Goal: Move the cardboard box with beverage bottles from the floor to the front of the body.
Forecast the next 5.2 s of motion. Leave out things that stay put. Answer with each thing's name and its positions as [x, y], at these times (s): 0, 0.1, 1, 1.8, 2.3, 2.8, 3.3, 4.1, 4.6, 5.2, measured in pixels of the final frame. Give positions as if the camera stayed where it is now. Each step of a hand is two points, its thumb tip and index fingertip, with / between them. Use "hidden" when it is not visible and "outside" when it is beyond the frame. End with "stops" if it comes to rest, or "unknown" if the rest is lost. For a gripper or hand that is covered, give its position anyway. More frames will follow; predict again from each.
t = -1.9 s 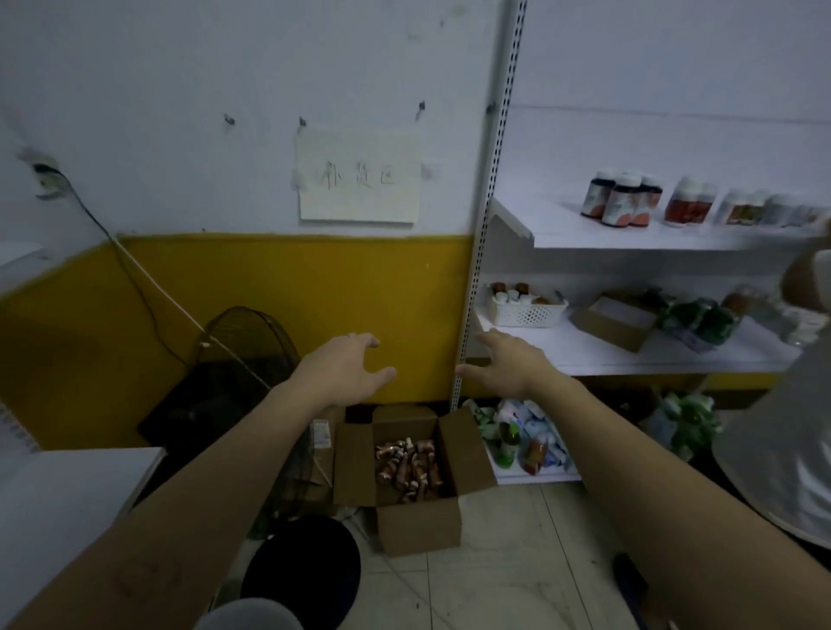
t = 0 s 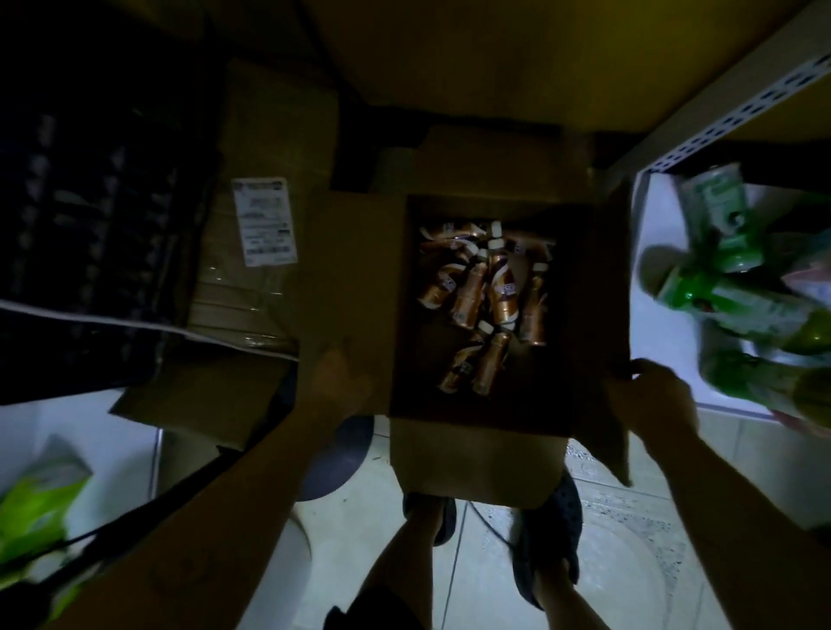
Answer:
open cardboard box: hidden [483, 318] [490, 385] hidden hidden outside outside outside outside outside

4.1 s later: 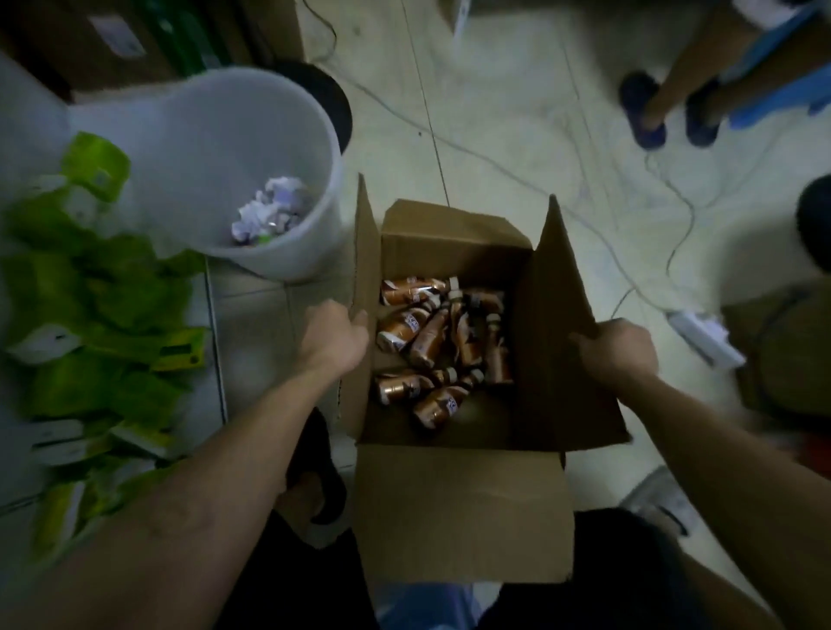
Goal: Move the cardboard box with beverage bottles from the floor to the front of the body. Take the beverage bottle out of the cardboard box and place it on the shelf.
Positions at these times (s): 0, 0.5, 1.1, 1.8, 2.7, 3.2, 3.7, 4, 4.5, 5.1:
open cardboard box: [461, 364] [439, 354] stops
brown Nescafe bottle: [412, 384] [412, 384] [412, 384] [415, 377] outside hidden hidden hidden hidden hidden
brown Nescafe bottle: [445, 401] [445, 401] [445, 401] [435, 389] outside hidden hidden hidden hidden hidden
left hand: [358, 309]/[352, 334] [372, 341]/[364, 355] [412, 401]/[402, 378] [415, 399]/[401, 379] outside unknown
right hand: [575, 334]/[583, 351] [519, 377]/[523, 387] [462, 418]/[476, 407] [421, 389]/[426, 388] outside unknown

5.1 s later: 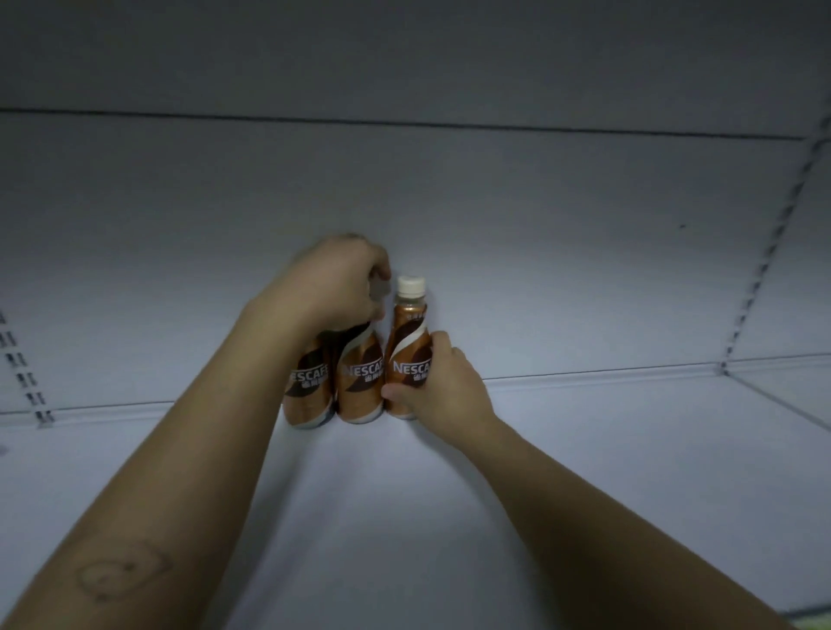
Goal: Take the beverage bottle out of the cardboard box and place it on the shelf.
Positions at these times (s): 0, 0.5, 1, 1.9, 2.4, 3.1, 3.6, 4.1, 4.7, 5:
brown Nescafe bottle: outside outside outside outside hidden hidden hidden outside [486, 379] [456, 369]
brown Nescafe bottle: hidden hidden hidden hidden hidden hidden hidden outside [539, 369] [499, 347]
left hand: [382, 305]/[390, 274] [829, 507]/[812, 419] unknown
right hand: [380, 393]/[418, 349] [829, 524]/outside unknown

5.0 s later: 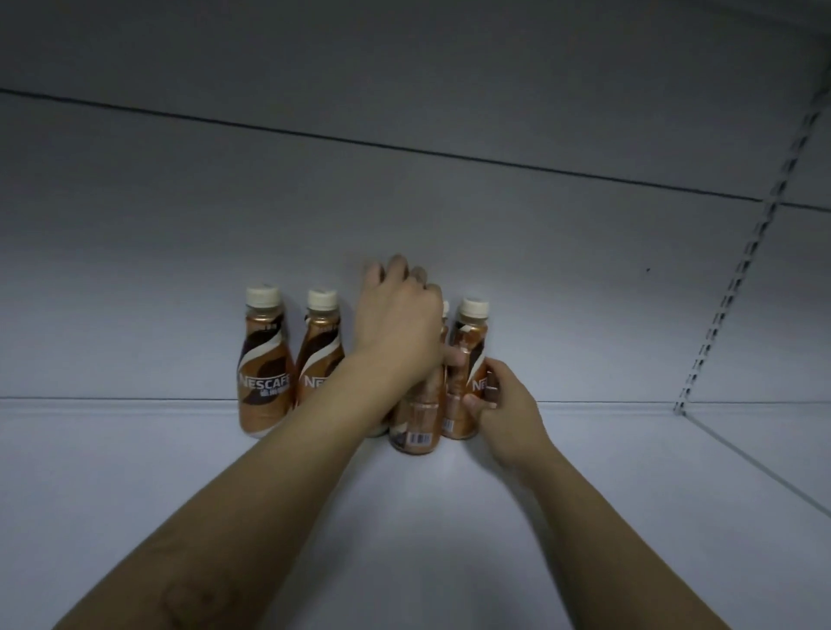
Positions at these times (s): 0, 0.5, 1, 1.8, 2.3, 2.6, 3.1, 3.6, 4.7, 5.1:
brown Nescafe bottle: [419, 390] [426, 380] [446, 351] stops
brown Nescafe bottle: [465, 370] [474, 370] [537, 346] stops
brown Nescafe bottle: outside outside outside outside outside outside outside outside [554, 381] [534, 375]
brown Nescafe bottle: hidden hidden hidden hidden hidden outside hidden hidden [590, 398] [568, 377]
left hand: [469, 348]/[425, 298] [454, 347]/[433, 285] [529, 396]/[521, 333] unknown
right hand: [466, 398]/[467, 364] [462, 398]/[478, 361] [549, 430]/[608, 368] unknown

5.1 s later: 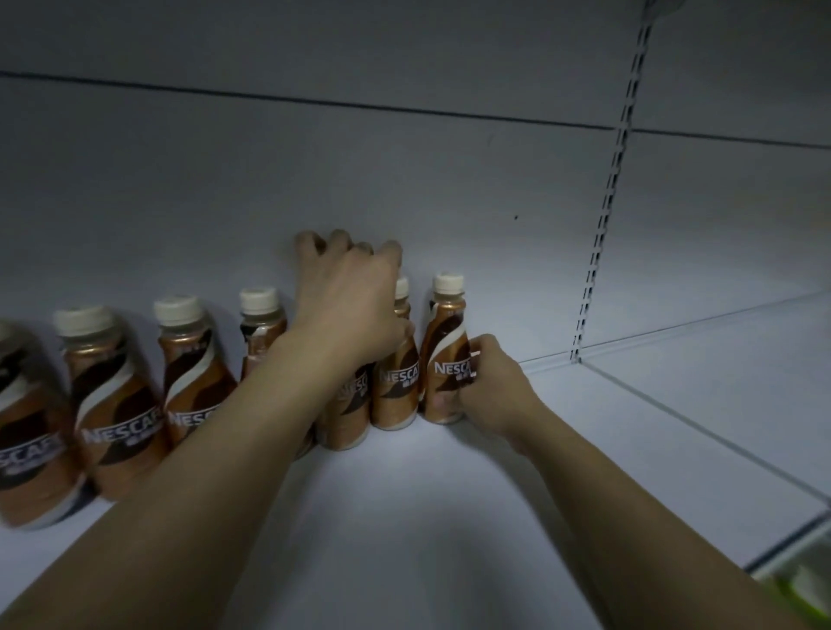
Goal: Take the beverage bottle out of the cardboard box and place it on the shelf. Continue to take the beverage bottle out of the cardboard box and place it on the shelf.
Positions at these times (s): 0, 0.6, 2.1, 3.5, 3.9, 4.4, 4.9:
brown Nescafe bottle: hidden hidden outside outside outside [534, 378] [489, 357]
brown Nescafe bottle: hidden hidden outside outside outside [600, 392] [538, 345]
left hand: [411, 311]/[394, 266] [496, 331]/[475, 268] outside outside outside [567, 351]/[558, 278] [510, 289]/[500, 262]
right hand: [438, 400]/[455, 358] [500, 377]/[550, 317] outside outside outside [582, 426]/[588, 375] [524, 367]/[532, 332]

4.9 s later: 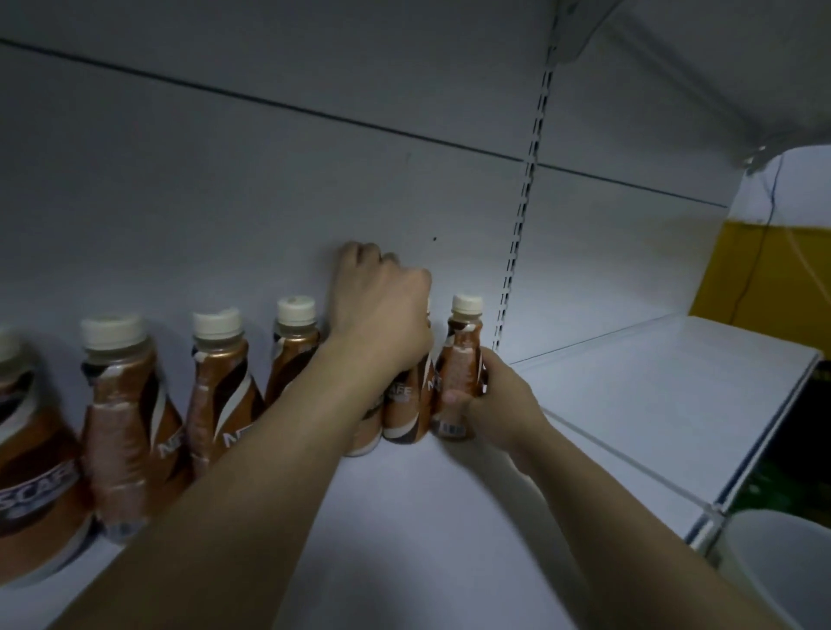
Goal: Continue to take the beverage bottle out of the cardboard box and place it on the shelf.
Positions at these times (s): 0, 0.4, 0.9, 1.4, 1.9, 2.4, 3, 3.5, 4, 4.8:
brown Nescafe bottle: [32, 468] [32, 468] [32, 468] [32, 468] [32, 468] [32, 468] [6, 468] [9, 462] [14, 476] [14, 476]
brown Nescafe bottle: [409, 386] [407, 382] [405, 369] stops
brown Nescafe bottle: [458, 370] [445, 358] stops
left hand: [430, 313]/[420, 285] [425, 311]/[410, 279] [381, 360]/[358, 272] outside outside outside [30, 358]/outside [20, 369]/outside [179, 333]/[114, 295] [145, 364]/[144, 311]
right hand: [444, 394]/[452, 356] [440, 395]/[445, 361] [437, 364]/[471, 317] outside/[18, 359] [17, 464]/[44, 339] outside/[32, 338] [85, 424]/[83, 299] [94, 431]/[137, 294] [222, 321]/[221, 256] [211, 394]/[235, 305]

